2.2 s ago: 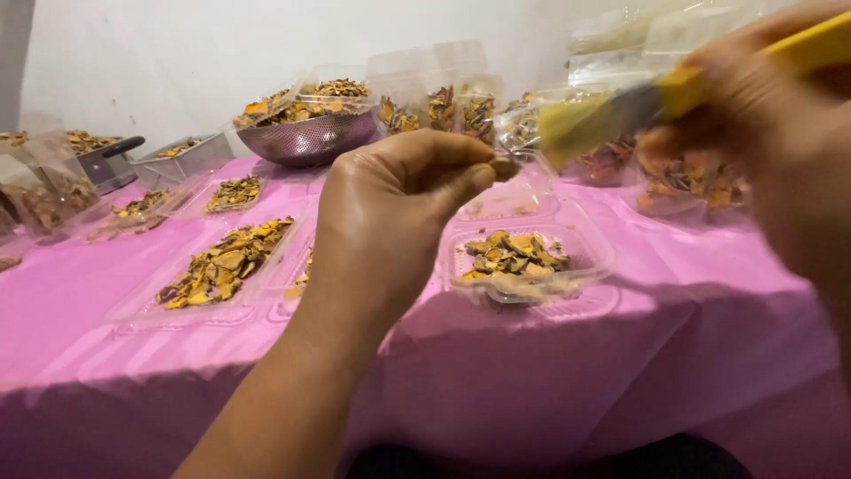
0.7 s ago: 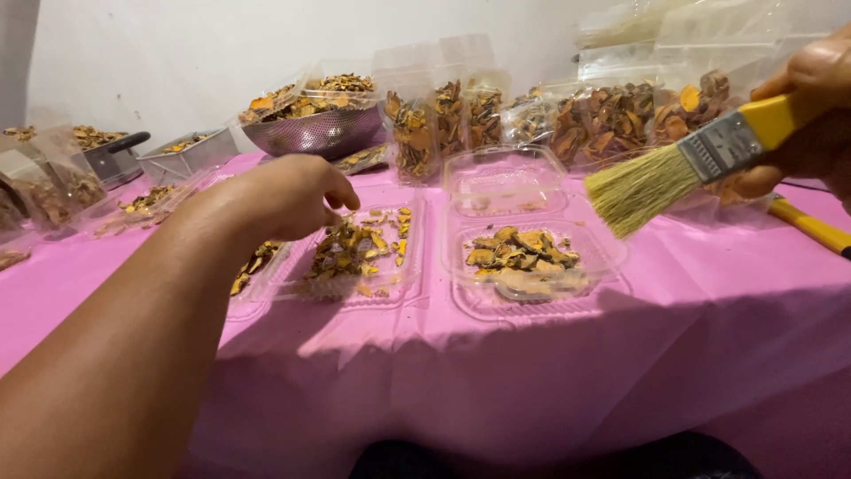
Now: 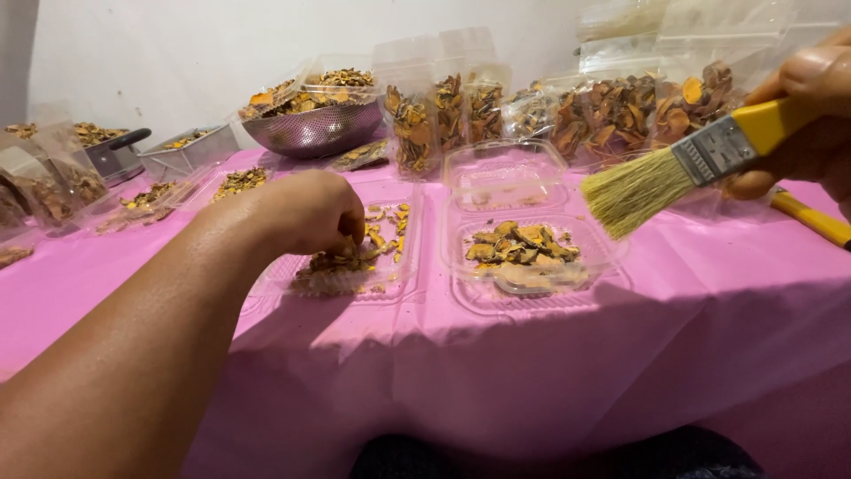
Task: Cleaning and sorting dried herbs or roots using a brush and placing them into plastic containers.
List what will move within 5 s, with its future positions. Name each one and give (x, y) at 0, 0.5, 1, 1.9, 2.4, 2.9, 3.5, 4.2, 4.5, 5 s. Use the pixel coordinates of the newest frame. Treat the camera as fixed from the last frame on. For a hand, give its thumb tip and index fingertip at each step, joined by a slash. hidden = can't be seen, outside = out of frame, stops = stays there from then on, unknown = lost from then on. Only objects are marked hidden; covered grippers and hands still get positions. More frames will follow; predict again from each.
yellow-handled paintbrush: (751, 130) (676, 96) (637, 89) (726, 110) (722, 119) (677, 51) (736, 73) (709, 115) (716, 114) (718, 113)
thin dried root slice: hidden hidden hidden hidden hidden (407, 169) (513, 160) hidden hidden hidden
left hand: (341, 247)/(356, 246) (386, 188)/(391, 172) (475, 188)/(481, 157) (485, 218)/(548, 216) (360, 250)/(384, 242) (410, 175)/(412, 181) (508, 150)/(515, 150) (329, 265)/(359, 259) (318, 256)/(356, 231) (320, 249)/(340, 239)
right hand: (786, 71)/(773, 85) (698, 45)/(709, 53) (571, 91)/(575, 94) (748, 49)/(762, 60) (757, 60)/(771, 59) outside/(682, 29) (754, 20)/(759, 41) (737, 69)/(750, 64) (749, 67)/(759, 65) (750, 66)/(757, 67)

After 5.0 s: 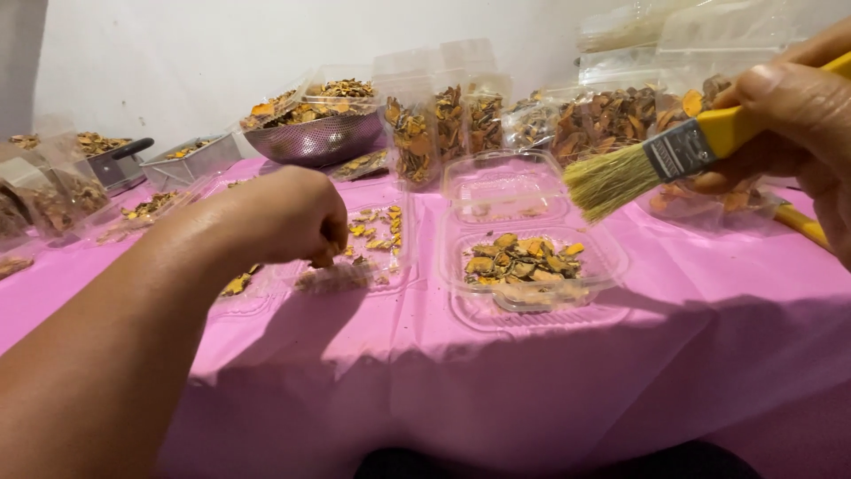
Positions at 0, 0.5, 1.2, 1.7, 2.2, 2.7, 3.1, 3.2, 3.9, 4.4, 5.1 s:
yellow-handled paintbrush: (718, 130) (630, 70) (648, 110) (682, 87) (738, 110) (733, 117) (747, 114) (743, 116) (742, 126) (736, 116) (634, 73)
orange dried root slice: hidden (475, 188) (504, 173) (511, 167) (541, 189) hidden hidden hidden hidden hidden hidden
small dried root chip: hidden hidden hidden hidden hidden hidden hidden hidden hidden (383, 165) (489, 174)
left hand: (317, 264)/(337, 253) (459, 189)/(470, 176) (505, 180)/(504, 165) (535, 192)/(522, 98) (540, 194)/(547, 129) (437, 197)/(538, 209) (394, 200)/(393, 190) (396, 224)/(386, 211) (392, 218)/(388, 215) (382, 165)/(379, 181) (479, 175)/(494, 177)
right hand: (750, 83)/(757, 84) (646, 15)/(646, 48) (643, 64)/(646, 77) (687, 58)/(666, 99) (765, 59)/(748, 81) (751, 63)/(737, 93) (770, 53)/(748, 88) (764, 56)/(727, 101) (764, 77)/(771, 92) (765, 64)/(774, 85) (652, 25)/(649, 52)

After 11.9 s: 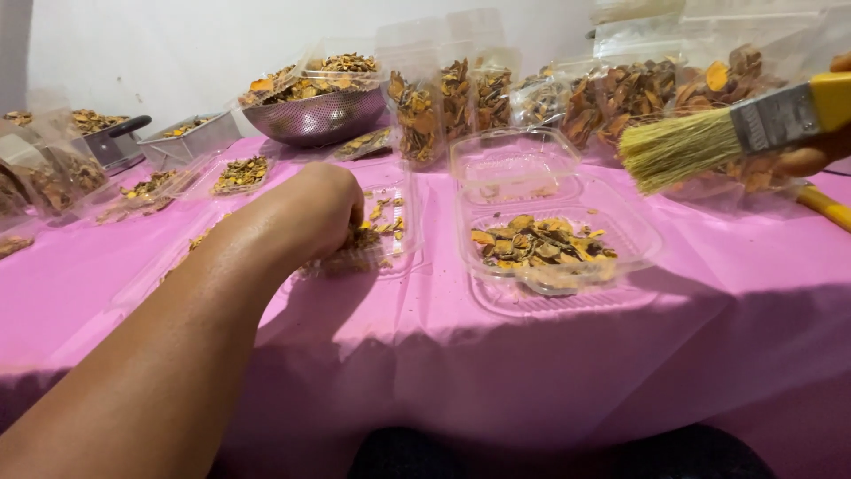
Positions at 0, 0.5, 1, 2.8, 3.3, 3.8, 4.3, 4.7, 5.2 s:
yellow-handled paintbrush: hidden (728, 118) (533, 79) (751, 86) (758, 88) (755, 87) (734, 102) (654, 34) (675, 92)
dark dried root piece: hidden (372, 189) (440, 158) hidden hidden hidden hidden hidden hidden
bunch of dried root slices: hidden hidden hidden hidden (380, 243) (351, 224) (350, 205) (450, 163) (533, 165)
left hand: (341, 242)/(353, 231) (373, 189)/(373, 173) (435, 169)/(443, 146) (346, 260)/(372, 237) (354, 256)/(390, 244) (357, 221)/(372, 223) (352, 209)/(360, 207) (443, 161)/(455, 160) (529, 164)/(548, 143)

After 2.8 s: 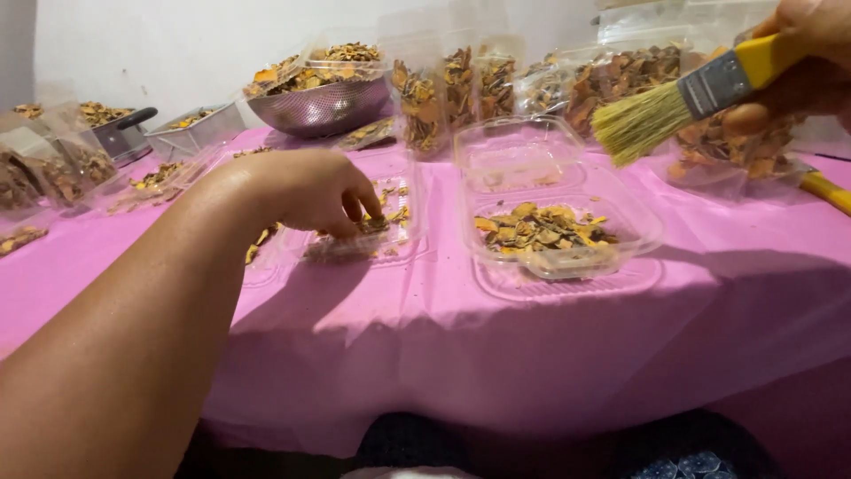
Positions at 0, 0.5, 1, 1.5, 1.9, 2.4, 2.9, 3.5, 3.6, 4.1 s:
yellow-handled paintbrush: (747, 67) (751, 68) (748, 66) (723, 80) (643, 12) (663, 69) (685, 41) (712, 4) (690, 75) (783, 44)
bunch of dried root slices: hidden (382, 224) (354, 205) (352, 187) (448, 144) (529, 145) (539, 120) (548, 120) (543, 128) (559, 210)
left hand: (349, 240)/(374, 218) (357, 236)/(391, 225) (359, 202)/(373, 204) (354, 190)/(362, 189) (441, 141)/(453, 141) (525, 143)/(543, 124) (527, 126)/(531, 104) (540, 124)/(539, 106) (539, 127)/(537, 110) (562, 196)/(586, 199)
right hand: (755, 43)/(738, 61) outside/(739, 51) outside/(748, 43) (756, 27)/(738, 47) (668, 1)/outside (675, 6)/(671, 33) unknown

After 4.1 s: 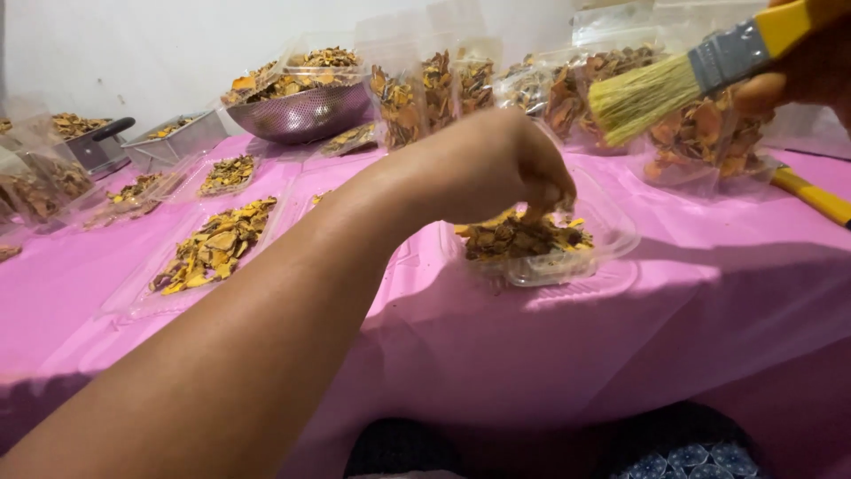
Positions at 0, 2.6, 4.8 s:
yellow-handled paintbrush: (758, 40) (733, 81) hidden
pinch of dried root bits: hidden (369, 178) (538, 221)
left hand: (545, 199)/(568, 200) (369, 189)/(373, 171) (485, 211)/(557, 215)
right hand: (782, 22)/(743, 17) (762, 25)/(735, 56) unknown

